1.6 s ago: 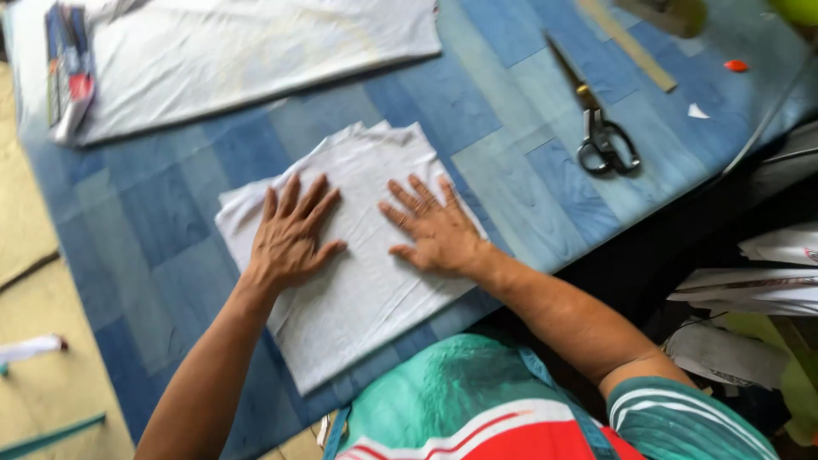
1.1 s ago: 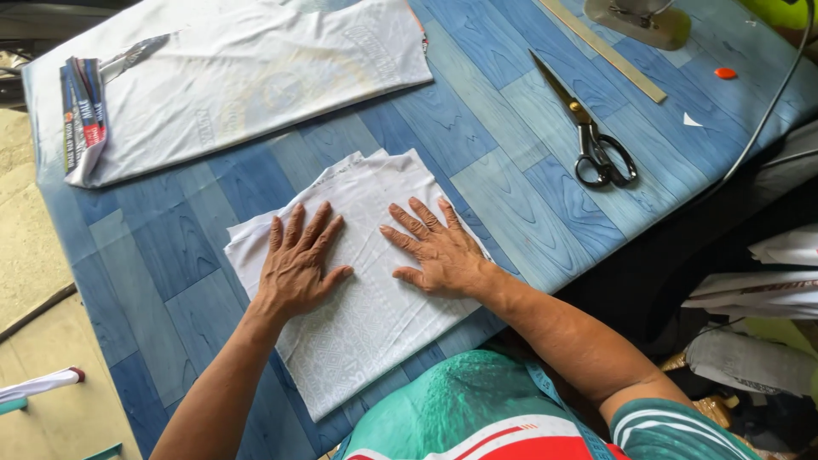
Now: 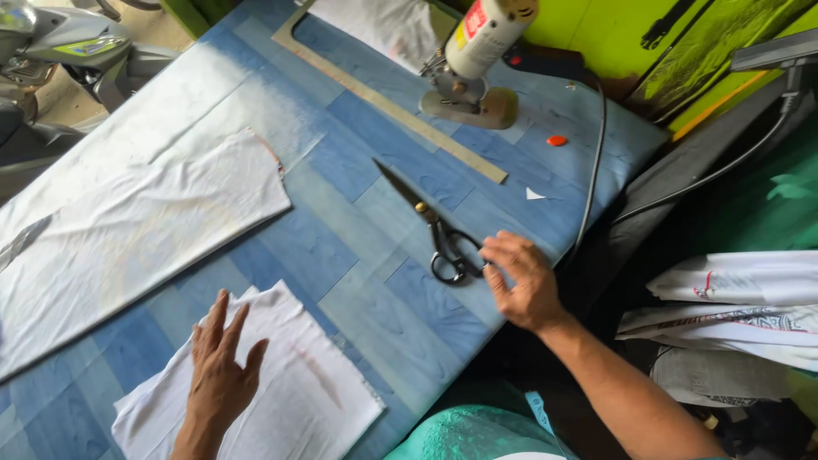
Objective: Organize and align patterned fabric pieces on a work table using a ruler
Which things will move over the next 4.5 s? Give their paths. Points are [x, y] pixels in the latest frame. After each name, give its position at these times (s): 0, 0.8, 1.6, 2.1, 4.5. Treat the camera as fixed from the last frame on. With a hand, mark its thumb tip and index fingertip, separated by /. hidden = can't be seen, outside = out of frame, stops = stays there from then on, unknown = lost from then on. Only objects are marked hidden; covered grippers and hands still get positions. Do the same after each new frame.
L-shaped metal ruler: [371, 98] [371, 98] [371, 98] [397, 117] outside
left hand: [265, 346]/[248, 306] [401, 224]/[389, 192] outside outside outside
right hand: [490, 265]/[483, 251] [488, 266]/[485, 256] [518, 340]/[512, 327] [473, 185]/[470, 156] [558, 176]/[549, 158]

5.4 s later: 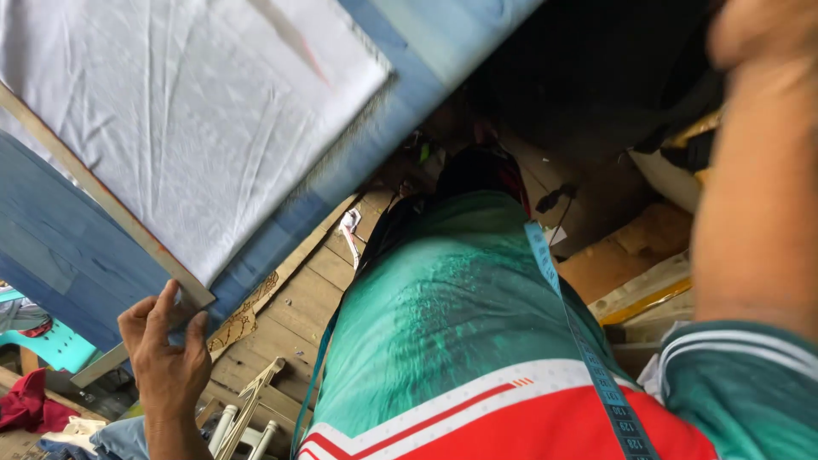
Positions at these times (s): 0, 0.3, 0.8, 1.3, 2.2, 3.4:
L-shaped metal ruler: [84, 179] [123, 220] [141, 248] [141, 241] [95, 176] [429, 136]
large black fabric bag: [588, 77] [588, 77] [588, 77] [588, 77] [602, 94] [565, 98]
left hand: [197, 320]/[171, 288] [199, 317]/[181, 298] [202, 325]/[186, 309] [201, 327]/[192, 312] [185, 327]/[184, 306] [611, 28]/[607, 37]
right hand: [683, 7]/[662, 32] [526, 260]/[523, 264] [583, 248]/[579, 240] [615, 218]/[605, 208] [612, 62]/[602, 72] [706, 19]/[703, 25]

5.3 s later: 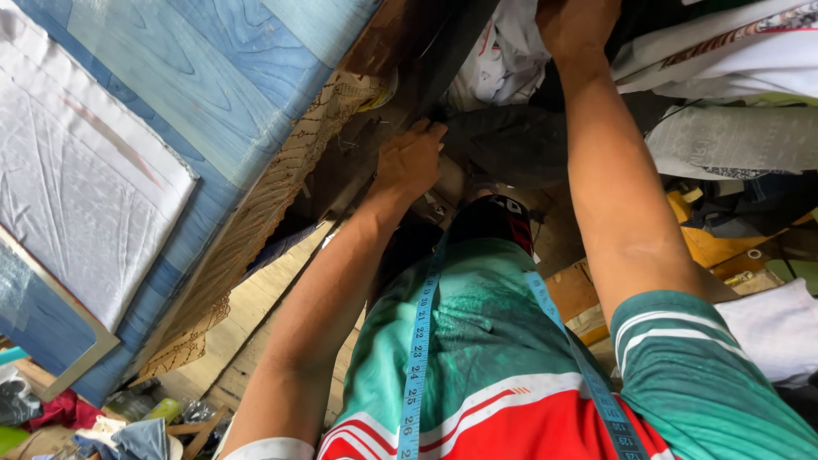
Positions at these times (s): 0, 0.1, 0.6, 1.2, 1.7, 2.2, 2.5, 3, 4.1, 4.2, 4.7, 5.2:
L-shaped metal ruler: [36, 267] [36, 267] [36, 267] [36, 267] [36, 267] [36, 267] [36, 267] [36, 267] outside outside outside outside
white fabric scrap strip: hidden hidden hidden hidden hidden [547, 8] outside outside outside outside hidden hidden
large black fabric bag: [509, 141] [501, 140] [502, 146] [496, 147] [509, 149] [502, 163] [493, 178] hidden hidden hidden hidden hidden
left hand: [447, 148]/[444, 128] [435, 151]/[445, 135] [433, 148]/[442, 137] [429, 147]/[435, 141] [429, 145]/[437, 138] [438, 156]/[447, 139] [451, 189]/[459, 169] [170, 372]/[166, 353] [73, 377]/[72, 355] [62, 377]/[65, 363] [21, 404]/[16, 386] [2, 417]/outside

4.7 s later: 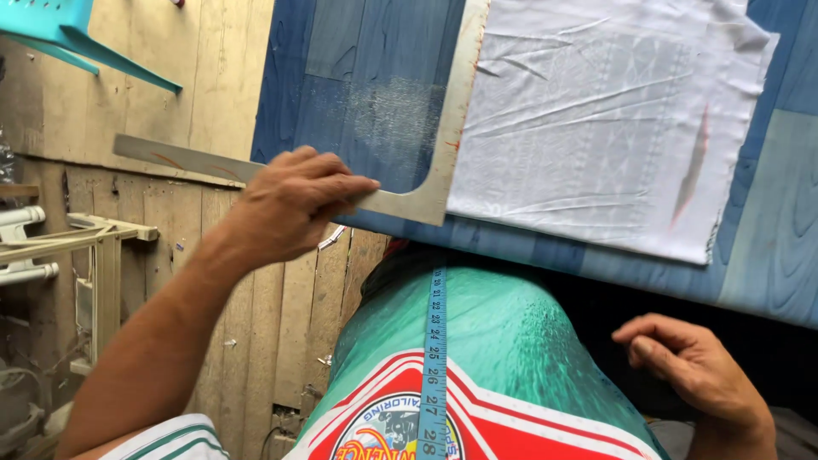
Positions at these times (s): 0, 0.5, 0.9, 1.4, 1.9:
L-shaped metal ruler: [463, 77] [463, 88] [453, 81] [442, 75] [441, 85]
right hand: [637, 344]/[620, 340] [527, 276]/[508, 264] [511, 249]/[502, 230] [487, 242]/[479, 229] [601, 245]/[636, 189]

